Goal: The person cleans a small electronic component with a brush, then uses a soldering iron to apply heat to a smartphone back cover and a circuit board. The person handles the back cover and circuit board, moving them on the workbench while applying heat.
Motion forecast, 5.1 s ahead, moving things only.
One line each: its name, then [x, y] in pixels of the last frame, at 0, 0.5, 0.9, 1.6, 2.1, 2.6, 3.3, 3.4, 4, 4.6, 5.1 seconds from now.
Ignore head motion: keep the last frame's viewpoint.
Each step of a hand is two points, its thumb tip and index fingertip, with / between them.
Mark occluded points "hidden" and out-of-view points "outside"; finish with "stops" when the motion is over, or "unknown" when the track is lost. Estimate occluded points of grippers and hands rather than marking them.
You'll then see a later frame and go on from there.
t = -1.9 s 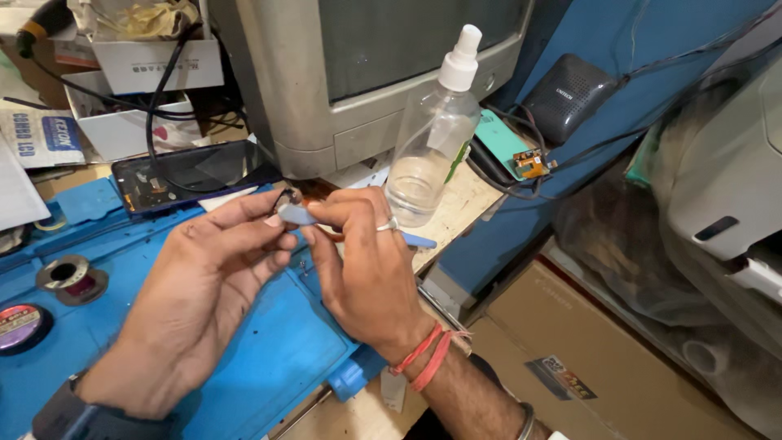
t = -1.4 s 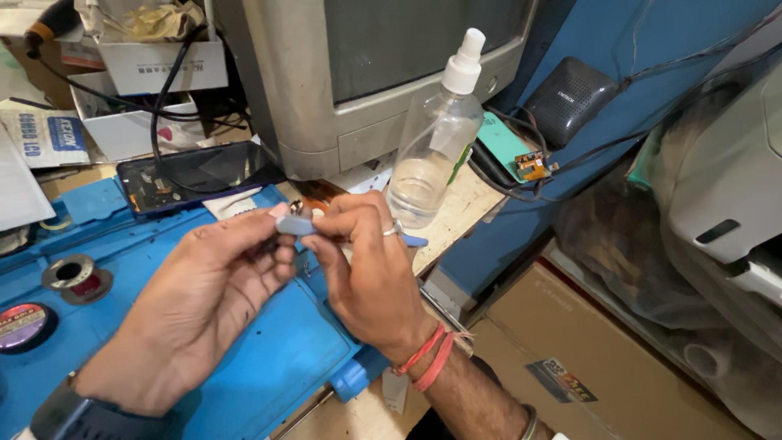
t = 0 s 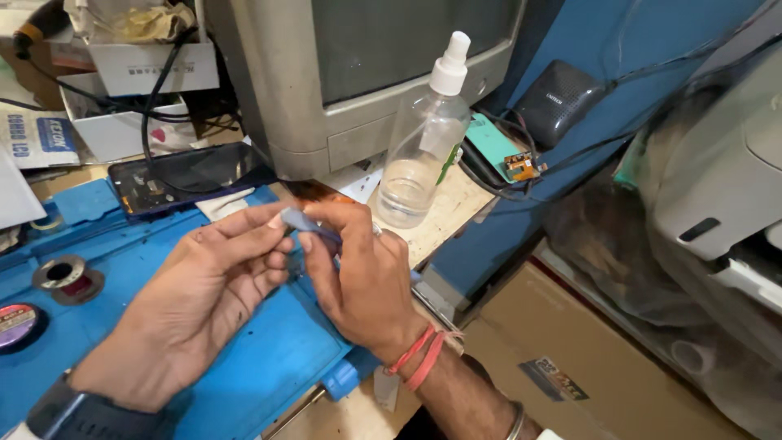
light blue toothbrush: [342, 243] [339, 246] [340, 248] [356, 236] [351, 239] [342, 244] [338, 255] stops
left hand: [271, 224]/[294, 215] [266, 227]/[285, 229] [269, 226]/[281, 229] [283, 229]/[300, 235] [293, 231]/[306, 236] [272, 227]/[286, 230] [269, 230]/[285, 229] [266, 234]/[286, 230] [269, 235]/[286, 233] stops
right hand: [305, 239]/[320, 211] [294, 249]/[296, 223] [299, 246]/[305, 222] [303, 225]/[338, 201] [308, 231]/[332, 202] [305, 238]/[316, 212] [292, 253]/[304, 229] [292, 253]/[302, 233] [295, 250]/[308, 228] [298, 243]/[308, 220] [294, 241]/[308, 218]

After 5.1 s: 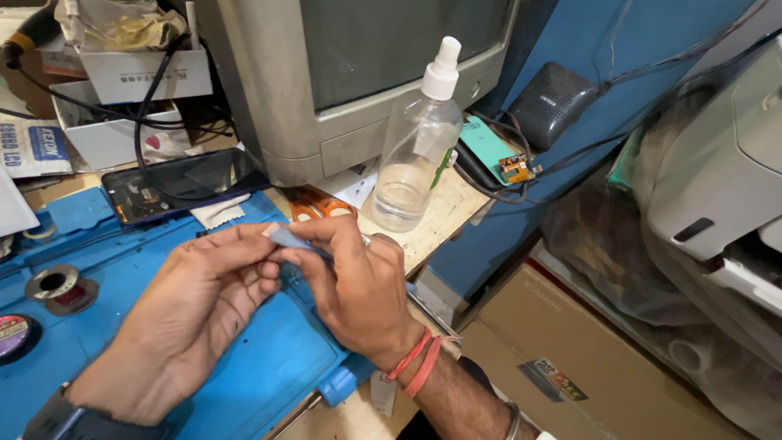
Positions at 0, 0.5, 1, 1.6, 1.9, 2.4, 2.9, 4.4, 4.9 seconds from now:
light blue toothbrush: [334, 258] [335, 259] [336, 259] [336, 263] [339, 257] [339, 258] [340, 258] [343, 261] [357, 254]
small black phone component: [276, 255] hidden hidden hidden hidden hidden hidden [282, 249] [295, 232]
left hand: [262, 239]/[275, 240] [264, 237]/[278, 238] [263, 238]/[281, 239] [267, 240]/[280, 237] [262, 234]/[278, 237] [261, 236]/[277, 237] [263, 237]/[281, 237] [268, 234]/[283, 237] [274, 235]/[292, 227]
right hand: [289, 247]/[302, 224] [290, 249]/[305, 228] [290, 250]/[311, 231] [294, 253]/[309, 235] [294, 250]/[315, 234] [288, 251]/[313, 236] [290, 252]/[319, 238] [291, 253]/[325, 237] [295, 247]/[335, 210]

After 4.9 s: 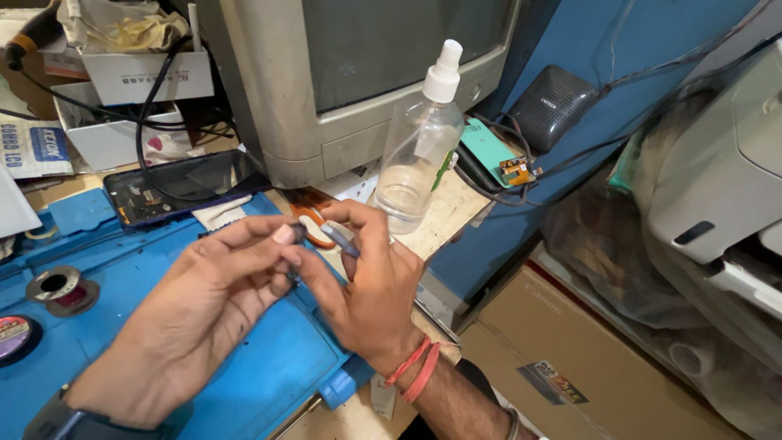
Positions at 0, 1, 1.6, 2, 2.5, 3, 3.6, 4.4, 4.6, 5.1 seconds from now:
light blue toothbrush: [358, 255] [352, 254] [359, 251] [358, 250] [343, 254] [353, 237] [355, 243] [359, 245] [360, 247] [367, 244]
small black phone component: [296, 233] [289, 230] [281, 230] [281, 230] [281, 234] [280, 234] [281, 235] [282, 234] [279, 235] [282, 229]
left hand: [275, 236]/[292, 228] [279, 244]/[289, 216] [249, 224]/[276, 203] [279, 238]/[294, 210] [268, 237]/[279, 219] [266, 239]/[281, 220] [267, 237]/[286, 221] [263, 240]/[281, 224] [262, 240]/[279, 222] [260, 233]/[275, 213]
right hand: [295, 248]/[336, 211] [302, 233]/[322, 215] [313, 225]/[328, 214] [313, 225]/[329, 214] [292, 240]/[315, 224] [305, 249]/[280, 202] [308, 233]/[302, 212] [309, 233]/[313, 217] [308, 234]/[314, 220] [321, 222]/[328, 207]

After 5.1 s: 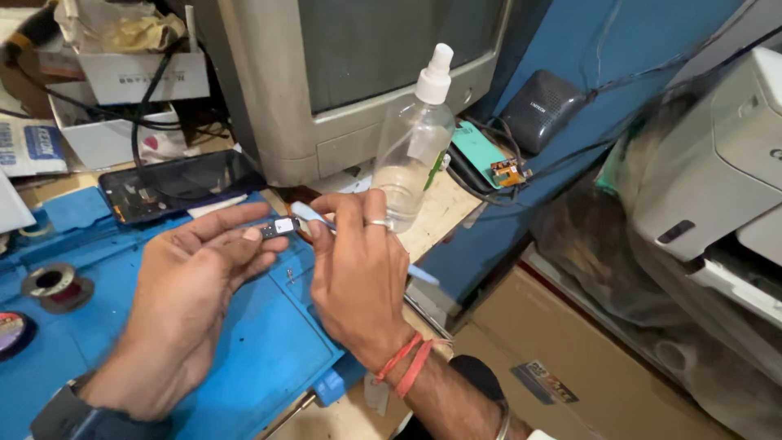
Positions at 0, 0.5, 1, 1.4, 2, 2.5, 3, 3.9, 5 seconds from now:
light blue toothbrush: [360, 243] [346, 245] [343, 246] [341, 249] [336, 248] [337, 247] [341, 246] [344, 243] [348, 244]
small black phone component: [276, 229] [255, 233] [256, 228] [261, 209] [285, 233] [282, 238] [280, 231] stops
left hand: [254, 232]/[269, 213] [272, 235]/[265, 213] [266, 231]/[265, 228] [265, 223]/[269, 217] [274, 237]/[290, 234] [268, 241]/[282, 236] [264, 240]/[280, 241] [272, 236]/[281, 219] [257, 216]/[280, 222]
right hand: [315, 221]/[322, 206] [293, 231]/[305, 208] [293, 237]/[302, 210] [277, 254]/[300, 229] [299, 237]/[306, 217] [299, 234]/[306, 217] [303, 231]/[313, 219] [306, 232]/[306, 199] [301, 234]/[318, 212]

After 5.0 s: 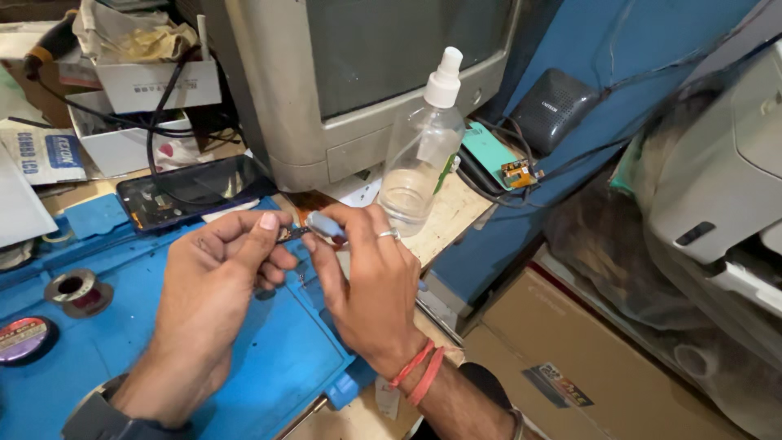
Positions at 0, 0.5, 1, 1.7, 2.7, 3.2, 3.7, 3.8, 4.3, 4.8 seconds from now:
light blue toothbrush: [358, 248] [358, 249] [358, 249] [358, 250] [357, 269] [301, 300] [300, 300] [300, 300] [301, 308] [306, 309]
small black phone component: [288, 233] [298, 226] [295, 231] [302, 227] [283, 211] [148, 376] [163, 376] [163, 380] [159, 385] [150, 385]
left hand: [269, 221]/[291, 226] [284, 223]/[297, 233] [283, 221]/[291, 250] [289, 218]/[298, 228] [272, 192]/[297, 202] [131, 405]/[124, 368] outside/[143, 377] outside/[138, 381] [146, 417]/[123, 387] [141, 416]/[120, 393]
right hand: [311, 238]/[328, 217] [327, 236]/[331, 219] [325, 236]/[327, 214] [330, 237]/[329, 221] [344, 280]/[333, 261] [314, 309]/[288, 302] [304, 313]/[275, 309] [306, 314]/[274, 310] [314, 338]/[300, 320] outside/[326, 418]

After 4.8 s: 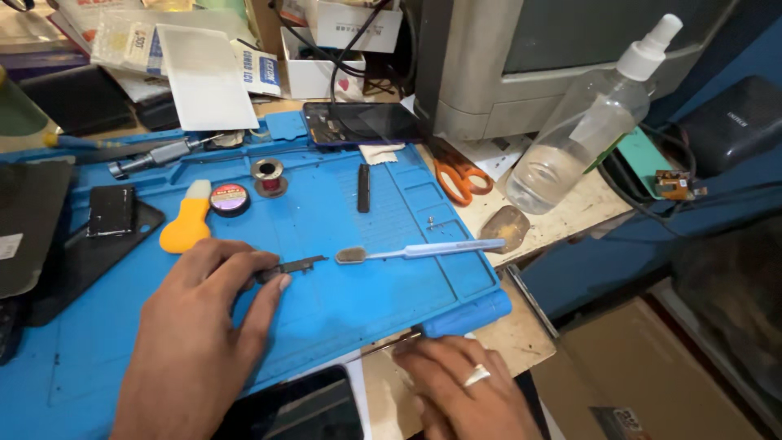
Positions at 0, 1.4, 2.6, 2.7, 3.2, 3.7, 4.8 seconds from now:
blue cordless soldering iron: [442, 325] [443, 326] [453, 357] [459, 362] [481, 316] [430, 246] [386, 253]
left hand: [279, 288]/[268, 265] [280, 286]/[269, 263] [279, 286]/[269, 266] [280, 286]/[270, 264] [280, 281]/[267, 266] [277, 251]/[260, 219] [297, 135]/[313, 134]
right hand: [431, 404]/[407, 354] [460, 362]/[419, 311] [462, 393]/[430, 361] [477, 392]/[435, 352] [510, 254]/[438, 244] [435, 224]/[383, 188] [368, 257]/[347, 203]

